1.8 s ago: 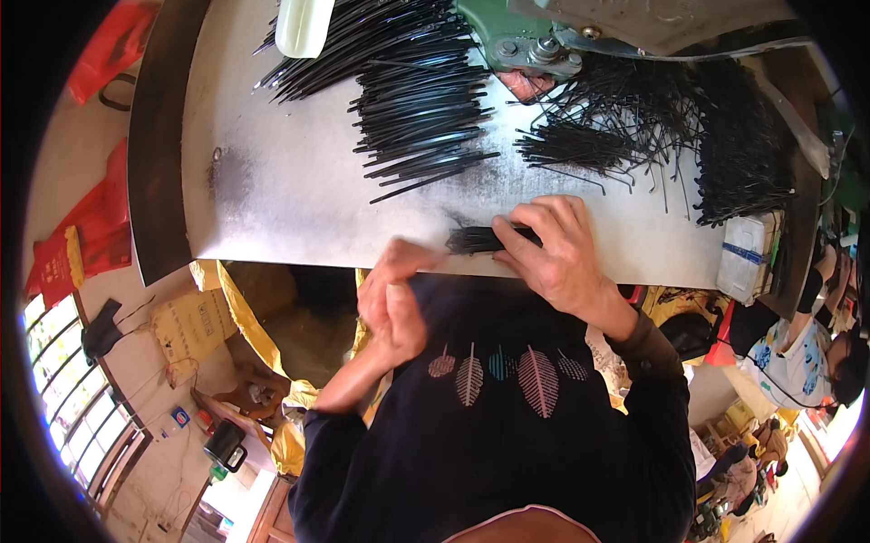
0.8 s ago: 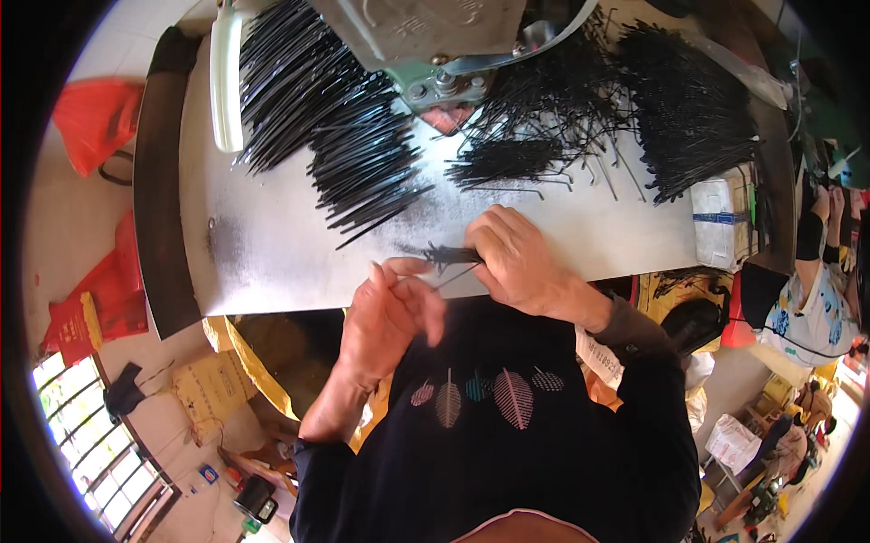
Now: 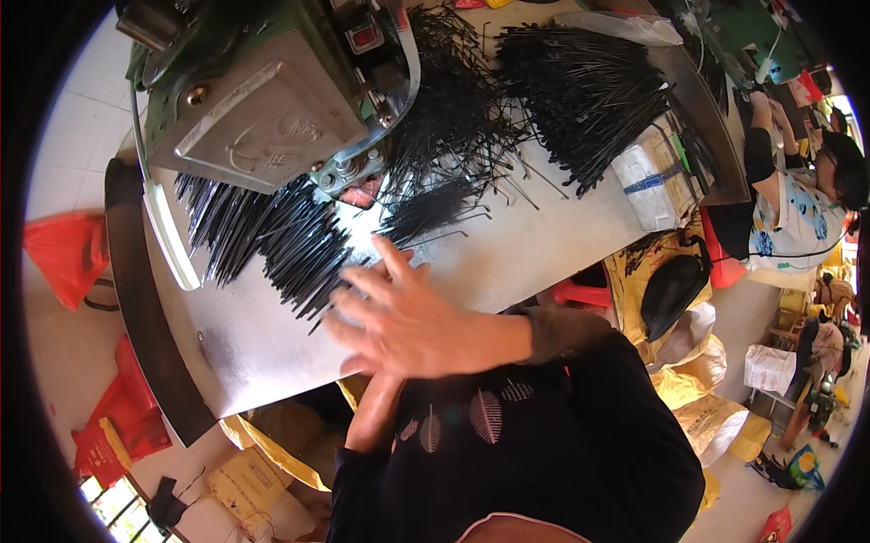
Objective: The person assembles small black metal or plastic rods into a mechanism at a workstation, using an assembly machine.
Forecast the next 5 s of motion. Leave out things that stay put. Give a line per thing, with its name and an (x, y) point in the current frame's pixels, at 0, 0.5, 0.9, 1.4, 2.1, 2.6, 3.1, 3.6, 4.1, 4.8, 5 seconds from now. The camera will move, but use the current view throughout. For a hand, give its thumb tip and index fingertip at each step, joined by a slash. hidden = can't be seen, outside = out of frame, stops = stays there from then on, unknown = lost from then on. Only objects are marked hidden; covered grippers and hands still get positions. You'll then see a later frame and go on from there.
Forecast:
bundle of thin black rods: (374, 320) (390, 313) (394, 316) (410, 312) (379, 302) (339, 308) (344, 303) (340, 291) (333, 294) (315, 302) (314, 303)
thin bent black rod: (544, 178) (538, 175) (534, 200) (517, 220) hidden hidden hidden hidden hidden hidden hidden
left hand: (359, 278)/(379, 267) (401, 270)/(398, 266) (407, 276)/(405, 271) (423, 274)/(423, 268) (404, 270)/(394, 260) (293, 298)/(341, 260) (300, 283)/(342, 256) (292, 276)/(308, 268) (291, 272)/(306, 272) (278, 281)/(288, 290) (277, 281)/(286, 290)
right hand: (347, 375)/(318, 324) (533, 200)/(550, 171) (546, 212)/(555, 208) (529, 242)/(534, 239) (484, 266)/(479, 257) (444, 286)/(435, 263) (379, 305)/(366, 297) (394, 290)/(380, 258) (389, 293)/(376, 260) (465, 222)/(462, 213) (463, 220)/(458, 205)

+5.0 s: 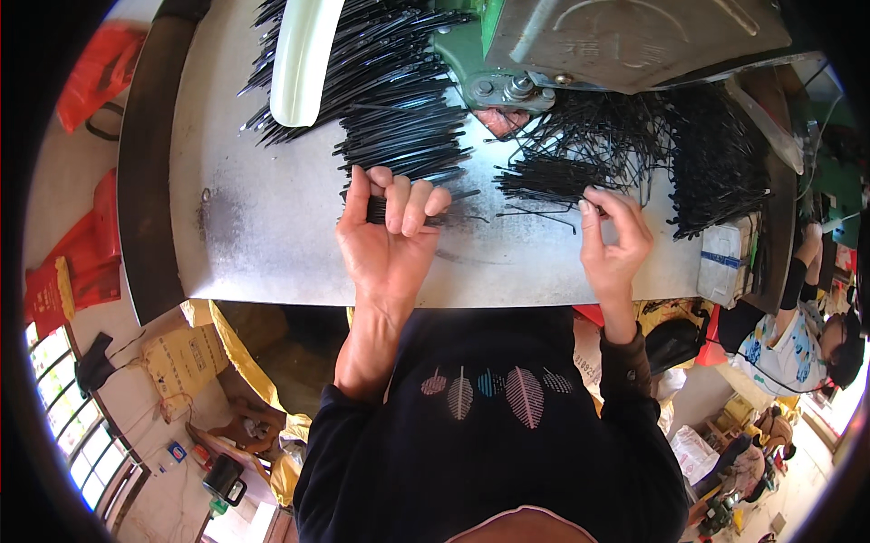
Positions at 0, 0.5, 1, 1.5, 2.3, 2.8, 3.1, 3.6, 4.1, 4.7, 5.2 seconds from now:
bundle of thin black rods: (394, 212) (389, 220) (418, 238) (429, 237) (424, 225) (406, 224) (397, 219) (369, 253) (425, 243) (430, 237) (438, 234)
left hand: (353, 166)/(372, 184) (356, 175)/(388, 195) (374, 205)/(462, 190) (395, 187)/(462, 181) (373, 178)/(400, 177) (367, 177)/(389, 184) (361, 177)/(383, 182) (383, 208)/(422, 203) (442, 219)/(480, 214) (369, 196)/(444, 173) (390, 195)/(443, 180)
right hand: (581, 204)/(589, 189) (548, 233)/(550, 220) (525, 254)/(532, 220) (456, 252)/(454, 239) (483, 267)/(499, 195) (486, 243)/(488, 221) (524, 233)/(520, 220) (587, 208)/(591, 191) (585, 212)/(594, 188) (468, 263)/(468, 215) (487, 240)/(494, 207)

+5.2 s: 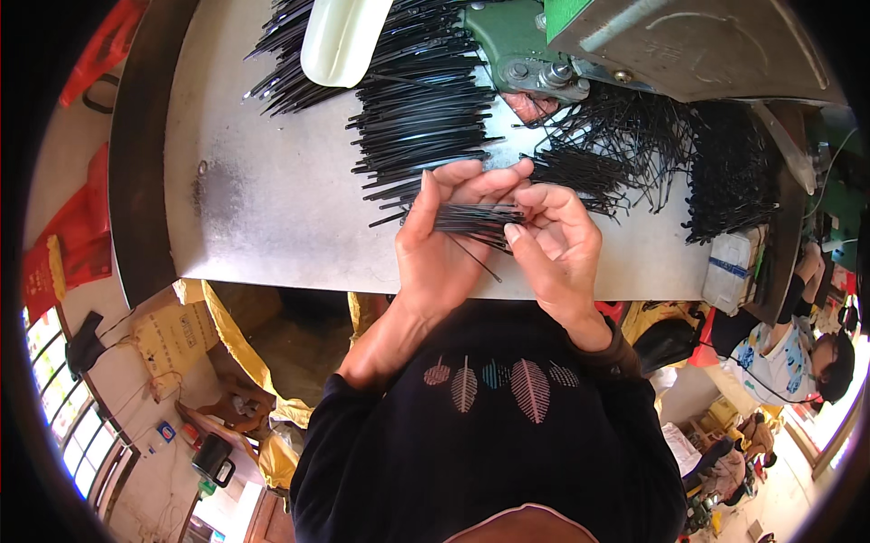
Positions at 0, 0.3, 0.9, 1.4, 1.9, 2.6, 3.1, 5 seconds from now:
bundle of thin black rods: (459, 220) (454, 213) (461, 212) (473, 219) (459, 207) (478, 223) (460, 216) (461, 213)
left hand: (410, 174)/(470, 162) (395, 166)/(447, 152) (402, 164)/(456, 150) (414, 170)/(478, 158) (400, 162)/(459, 146) (426, 191)/(501, 171) (397, 169)/(464, 146) (406, 160)/(465, 141)
right hand: (509, 230)/(519, 196) (529, 224)/(529, 191) (599, 221)/(609, 200) (528, 233)/(538, 236) (597, 237)/(602, 230) (513, 227)/(518, 219) (612, 227)/(613, 214) (602, 245)/(606, 228)

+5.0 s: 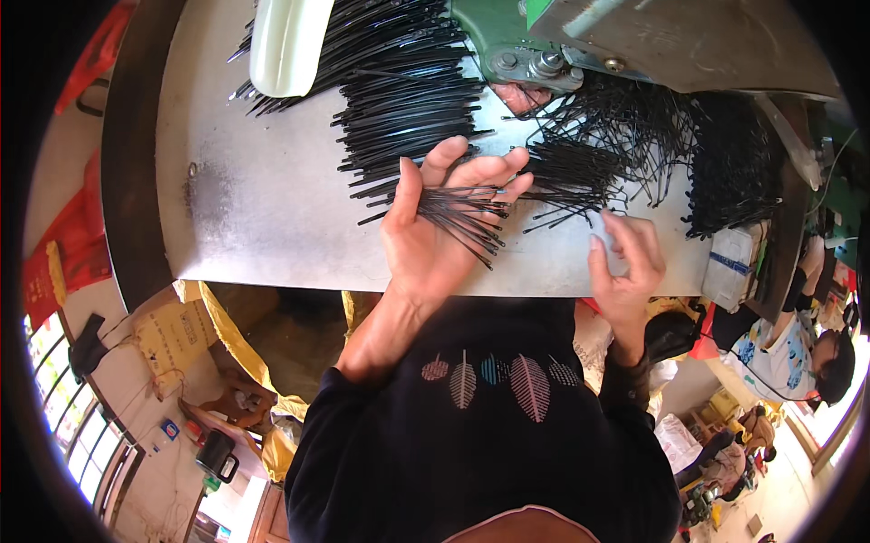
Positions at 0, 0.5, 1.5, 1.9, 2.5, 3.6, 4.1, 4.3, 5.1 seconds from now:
bundle of thin black rods: (450, 210) (454, 213) (480, 262) (547, 198) (579, 149) hidden hidden hidden hidden
small bunch of bent black rods: hidden hidden hidden hidden hidden hidden (660, 175) (659, 174) (650, 219)
left hand: (392, 157)/(451, 137) (397, 161)/(452, 150) (511, 241)/(500, 227) (536, 219)/(564, 194) (573, 174)/(585, 165) (513, 221)/(522, 215) (516, 217)/(524, 213) unknown
right hand: (599, 240)/(602, 223) (484, 258)/(498, 240) (602, 215)/(609, 201) (621, 230)/(628, 230) (600, 230)/(606, 228) (623, 233)/(630, 227) (638, 178)/(661, 181) (641, 175)/(660, 177) (644, 245)/(651, 248)

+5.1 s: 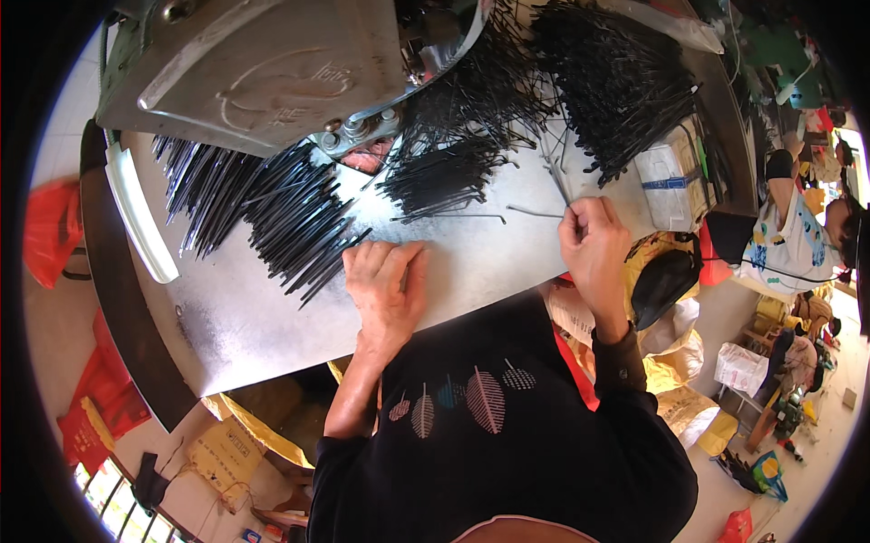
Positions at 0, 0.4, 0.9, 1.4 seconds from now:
thin bent black rod: (468, 216) (468, 216) (468, 216) (475, 199)
small bunch of bent black rods: (560, 187) (536, 218) (520, 237) (520, 237)
left hand: (421, 253)/(420, 249) (422, 256)/(422, 251) (447, 267)/(449, 256) (460, 205)/(452, 209)
right hand: (568, 214)/(574, 214) (559, 238)/(564, 236) (552, 242)/(553, 242) (550, 242)/(553, 240)

